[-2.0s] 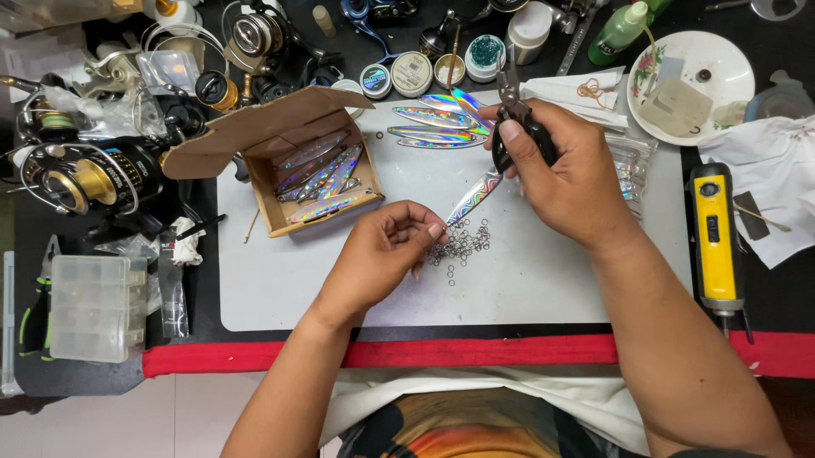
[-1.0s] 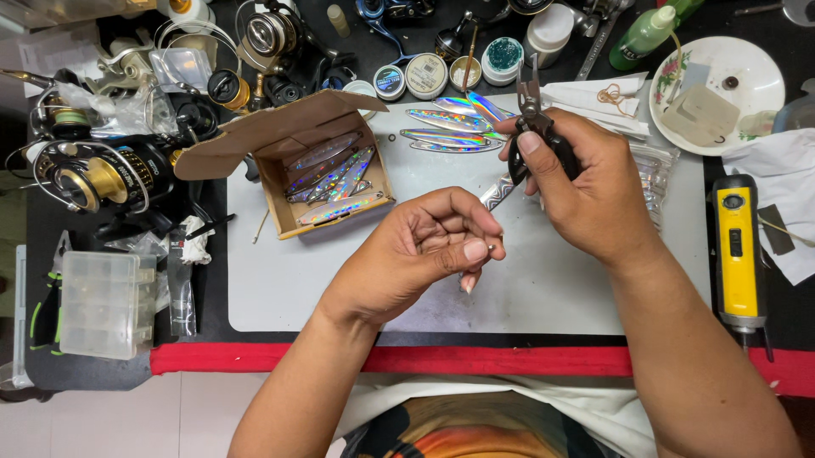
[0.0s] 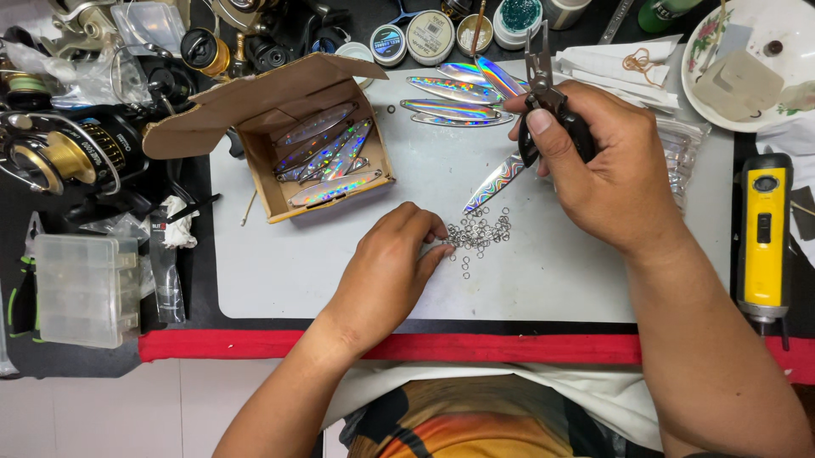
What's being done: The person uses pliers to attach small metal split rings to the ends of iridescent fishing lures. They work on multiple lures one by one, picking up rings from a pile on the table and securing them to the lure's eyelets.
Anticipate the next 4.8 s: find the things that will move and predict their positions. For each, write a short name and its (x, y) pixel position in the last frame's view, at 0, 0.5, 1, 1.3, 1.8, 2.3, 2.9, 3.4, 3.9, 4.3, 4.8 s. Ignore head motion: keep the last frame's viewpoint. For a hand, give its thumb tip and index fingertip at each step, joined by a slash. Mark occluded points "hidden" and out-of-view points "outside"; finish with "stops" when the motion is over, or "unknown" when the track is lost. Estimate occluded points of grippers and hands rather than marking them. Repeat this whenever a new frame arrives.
black-handled split ring pliers: (544, 102) (541, 106) (549, 145) (518, 166) (502, 168) (499, 166) (496, 176) (603, 94) (583, 99) (528, 142) (539, 171)
iridescent zigzag-patterned fishing lure: (493, 184) (493, 184) (493, 184) (493, 184) (493, 184) (493, 184) (493, 184) (505, 160) (489, 145) (435, 140) (453, 168)
small metal split ring: hidden (456, 239) (484, 110) (463, 109) (470, 128) (469, 129) (462, 140) (592, 26) (562, 38) (489, 105) (505, 139)
left hand: (451, 248)/(440, 241) (447, 237)/(449, 239) (471, 117)/(473, 107) (456, 115)/(455, 107) (459, 137)/(453, 127) (458, 140)/(451, 130) (452, 139)/(446, 137) (513, 169)/(498, 152) (496, 148)/(505, 121) (455, 136)/(478, 112) (470, 163)/(495, 134)
right hand: (535, 113)/(511, 107) (529, 119)/(509, 111) (544, 157)/(502, 155) (519, 182)/(480, 179) (489, 182)/(491, 197) (490, 180)/(481, 196) (481, 191)/(497, 220) (576, 101)/(569, 148) (555, 110)/(559, 155) (509, 152)/(530, 170) (518, 176)/(528, 175)

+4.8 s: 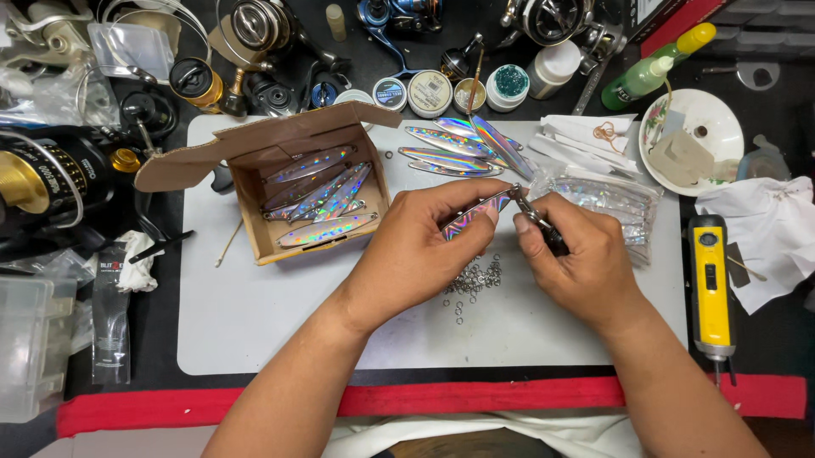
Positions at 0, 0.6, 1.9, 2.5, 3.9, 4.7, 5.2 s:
black-handled split ring pliers: (540, 223) (533, 221) (524, 222) (524, 243) (530, 243) (554, 303) (528, 235)
small metal split ring: (514, 192) (513, 195) (507, 190) (510, 212) (512, 214) (532, 259) (507, 205)
left hand: (491, 213)/(511, 187) (496, 211)/(507, 206) (503, 213)/(491, 204) (505, 212)/(506, 222) (508, 218)/(506, 231) (521, 258)/(532, 272) (503, 208)/(501, 210)
right hand: (522, 226)/(528, 225) (521, 225)/(527, 219) (531, 227)/(538, 225) (510, 257)/(496, 276) (520, 255)/(532, 293) (556, 318)/(533, 371) (514, 246)/(532, 265)

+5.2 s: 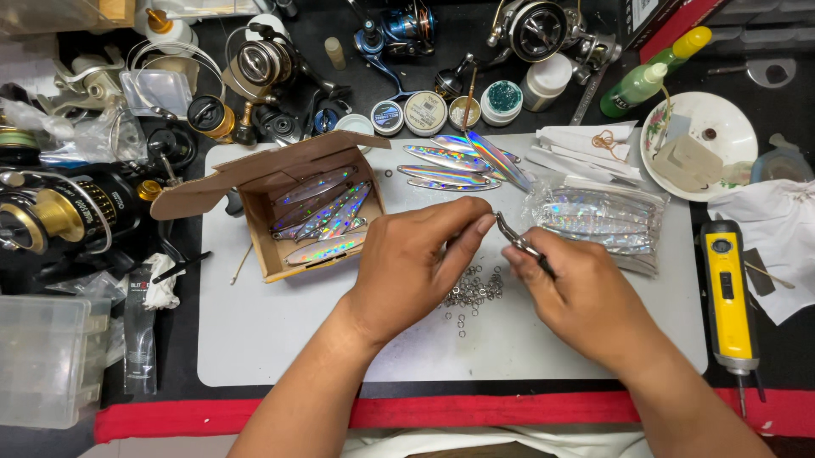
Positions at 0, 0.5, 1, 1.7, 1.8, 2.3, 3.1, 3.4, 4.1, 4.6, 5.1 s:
black-handled split ring pliers: (523, 246) (526, 284) (531, 260) (516, 230) (511, 232) (509, 249) (570, 215) (586, 218) (566, 210) (567, 215) (528, 260)
iridescent zigzag-patterned fishing lure: hidden (453, 255) hidden hidden hidden (455, 207) (473, 198) (503, 251) (474, 247) (478, 229) (430, 200)
small metal split ring: (497, 218) (510, 248) (505, 232) (491, 202) (492, 203) (480, 194) hidden hidden hidden hidden hidden
left hand: (486, 222)/(486, 224) (496, 250)/(505, 259) (491, 233)/(513, 241) (480, 213)/(492, 198) (481, 209)/(492, 199) (468, 199)/(488, 191) (435, 174)/(429, 170) (502, 237)/(494, 199) (481, 274)/(474, 260) (489, 249)/(487, 238) (486, 201)/(478, 192)
right hand: (509, 257)/(530, 275) (517, 301)/(492, 336) (524, 267)/(534, 321) (505, 233)/(517, 226) (501, 237)/(508, 232) (502, 255)/(507, 268) (528, 221)/(533, 211) (534, 225)/(538, 217) (542, 207)/(526, 204) (547, 212)/(523, 219) (511, 268)/(489, 280)

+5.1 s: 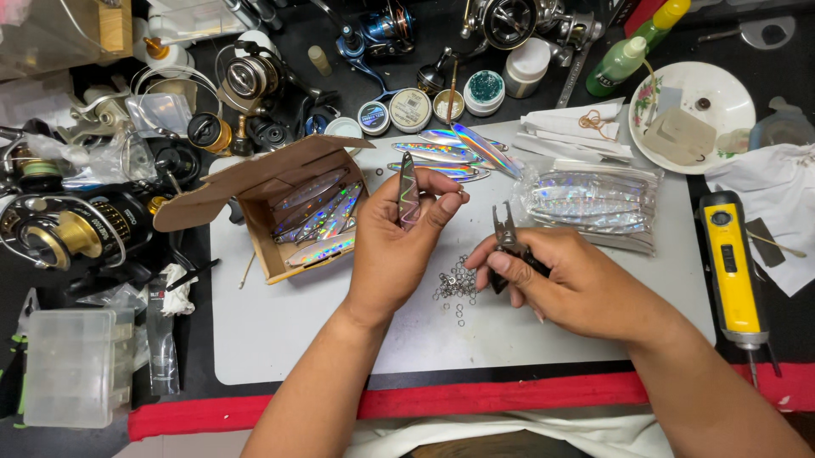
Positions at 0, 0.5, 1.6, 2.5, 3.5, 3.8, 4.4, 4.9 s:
black-handled split ring pliers: (508, 247) (503, 246) (502, 247) (593, 197) (513, 224) (511, 226) stops
iridescent zigzag-patterned fishing lure: (407, 195) (418, 206) (416, 212) (487, 228) (419, 235) (418, 234) (410, 236) (408, 240)
small metal split ring: (461, 192) (481, 204) (483, 215) (601, 142) (498, 195) (490, 200) (484, 206) (482, 205)
left hand: (461, 192)/(454, 184) (478, 208)/(474, 198) (483, 214)/(477, 208) (457, 251)/(523, 225) (450, 203)/(483, 230) (449, 204)/(477, 231) (445, 200)/(465, 242) (448, 204)/(465, 247)
right hand: (490, 255)/(473, 268) (486, 248)/(488, 275) (486, 253)/(502, 287) (547, 199)/(550, 223) (501, 229)/(510, 252) (498, 230)/(507, 244) (503, 230)/(506, 236) (506, 235)/(510, 235)

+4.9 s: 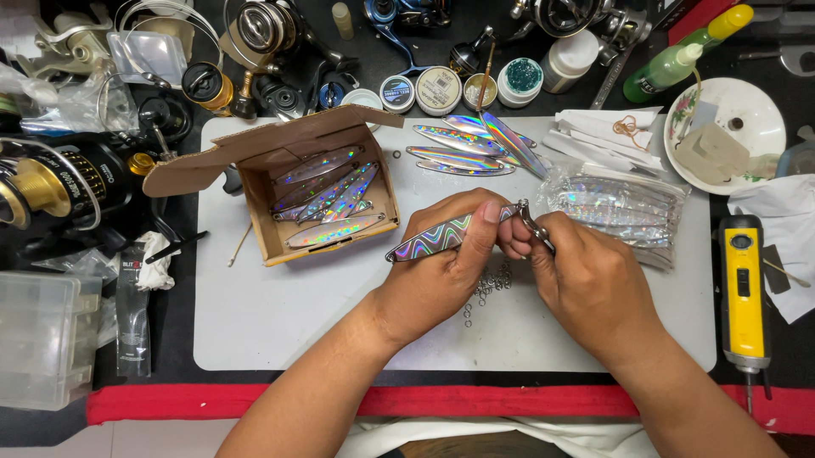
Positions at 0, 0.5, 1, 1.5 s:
iridescent zigzag-patterned fishing lure: (448, 235) (462, 255) (477, 239) (452, 231)
left hand: (502, 202)/(510, 250) (511, 217)/(516, 232) (530, 213)/(529, 198) (522, 208)/(518, 205)
right hand: (534, 238)/(539, 238) (535, 236)/(548, 237) (544, 231)/(552, 231) (520, 243)/(519, 249)

